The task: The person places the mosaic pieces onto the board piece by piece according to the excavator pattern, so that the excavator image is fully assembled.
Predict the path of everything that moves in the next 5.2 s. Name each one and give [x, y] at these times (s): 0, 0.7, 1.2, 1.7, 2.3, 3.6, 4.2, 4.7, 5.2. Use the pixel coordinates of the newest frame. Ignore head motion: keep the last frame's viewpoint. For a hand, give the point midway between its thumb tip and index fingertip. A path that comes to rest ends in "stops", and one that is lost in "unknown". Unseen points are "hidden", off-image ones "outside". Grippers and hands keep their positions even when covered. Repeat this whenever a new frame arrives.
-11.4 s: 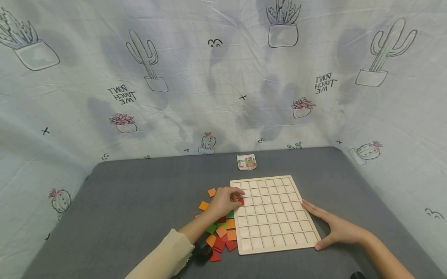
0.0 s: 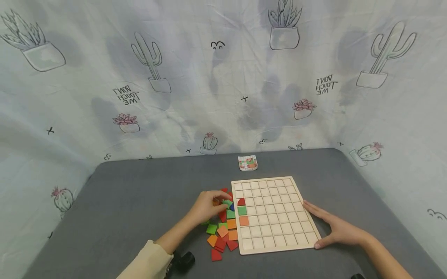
red quarter-circle tile: [225, 190] [222, 190] [220, 189] [205, 188] [200, 190] [212, 200] [246, 233] stops
left hand: [227, 204] [225, 192] [222, 191] [206, 190] [201, 193] [215, 203] [249, 238] stops

